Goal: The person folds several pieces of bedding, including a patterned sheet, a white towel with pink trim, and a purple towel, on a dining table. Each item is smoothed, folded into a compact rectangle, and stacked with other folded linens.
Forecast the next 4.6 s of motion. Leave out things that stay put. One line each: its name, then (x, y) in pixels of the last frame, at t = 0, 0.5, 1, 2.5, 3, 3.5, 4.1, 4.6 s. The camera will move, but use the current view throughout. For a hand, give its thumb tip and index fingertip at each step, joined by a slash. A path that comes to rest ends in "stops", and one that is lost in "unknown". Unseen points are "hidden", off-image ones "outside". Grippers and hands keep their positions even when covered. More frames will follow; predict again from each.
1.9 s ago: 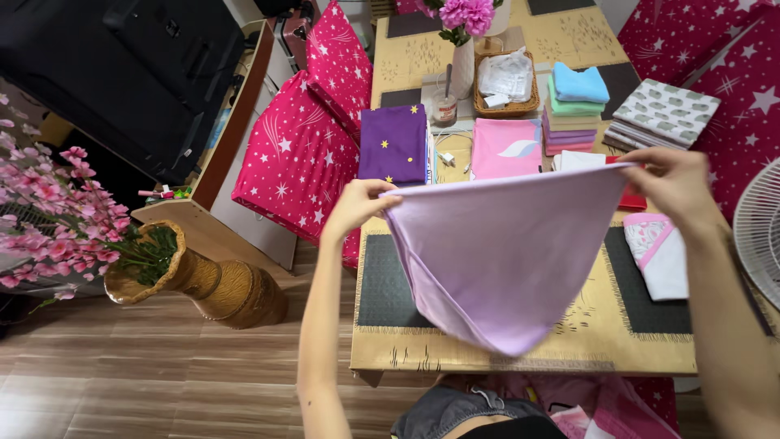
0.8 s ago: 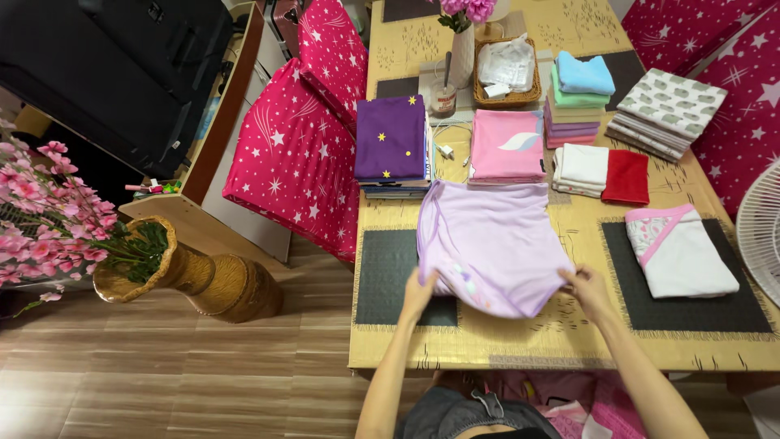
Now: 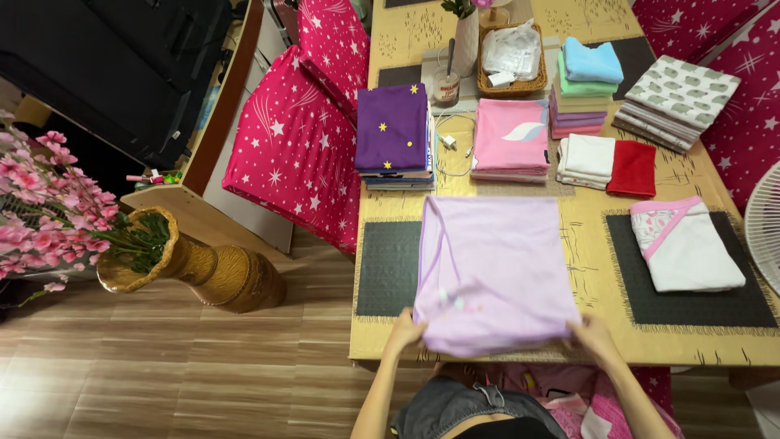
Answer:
left hand: (428, 317)/(416, 306) (452, 253)/(437, 243) (438, 220)/(416, 213) (413, 324)/(417, 317) (429, 235)/(422, 229) (486, 282)/(488, 261) (430, 300)/(413, 275) (517, 329)/(510, 285)
right hand: (561, 319)/(562, 319) (544, 248)/(563, 231) (537, 222)/(558, 219) (578, 332)/(572, 320) (555, 251)/(560, 248) (505, 279)/(507, 255) (548, 299)/(581, 286) (536, 300)/(545, 288)

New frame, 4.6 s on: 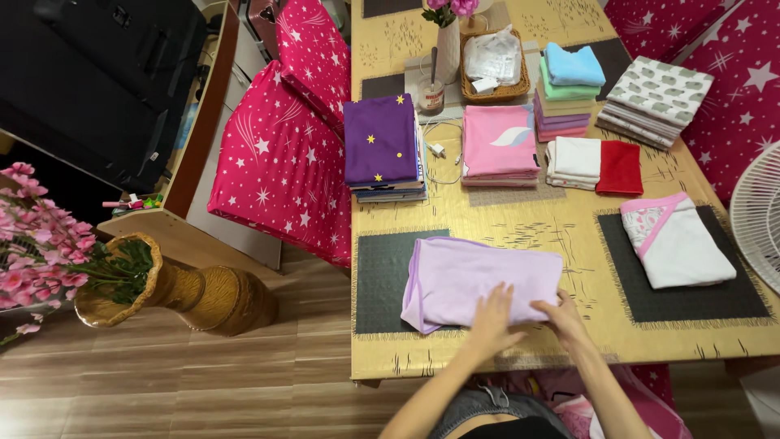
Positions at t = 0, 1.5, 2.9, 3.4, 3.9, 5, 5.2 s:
light purple towel: (484, 284) (422, 302) (733, 219) (710, 222) (705, 218) (676, 239) (676, 239)
left hand: (516, 333)/(506, 289) (408, 285)/(391, 286) (732, 199)/(711, 192) (696, 213)/(664, 204) (666, 218)/(644, 221) (602, 415)/(614, 393) outside/(576, 438)
right hand: (532, 302)/(540, 288) (449, 288)/(470, 291) (735, 256)/(741, 275) (696, 262)/(729, 286) (703, 256)/(709, 270) outside outside

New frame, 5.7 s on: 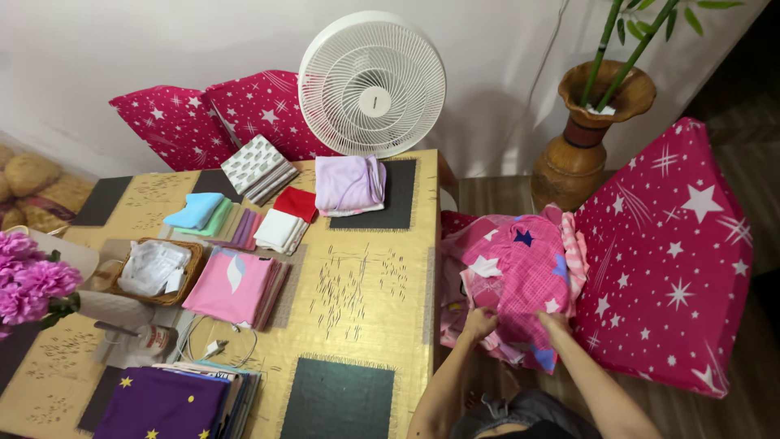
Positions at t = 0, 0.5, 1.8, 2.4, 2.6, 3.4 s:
pink star-patterned cloth: (518, 280) (529, 263) (388, 294) (375, 297) (387, 301) (357, 359)
left hand: (502, 316)/(499, 310) (516, 278)/(509, 268) (356, 251)/(355, 254) (282, 309)/(263, 308) (328, 300)/(285, 301) (238, 367)/(234, 359)
right hand: (530, 310)/(534, 311) (532, 235)/(533, 223) (389, 301)/(390, 257) (337, 271)/(332, 268) (313, 279)/(312, 278) (302, 316)/(299, 313)

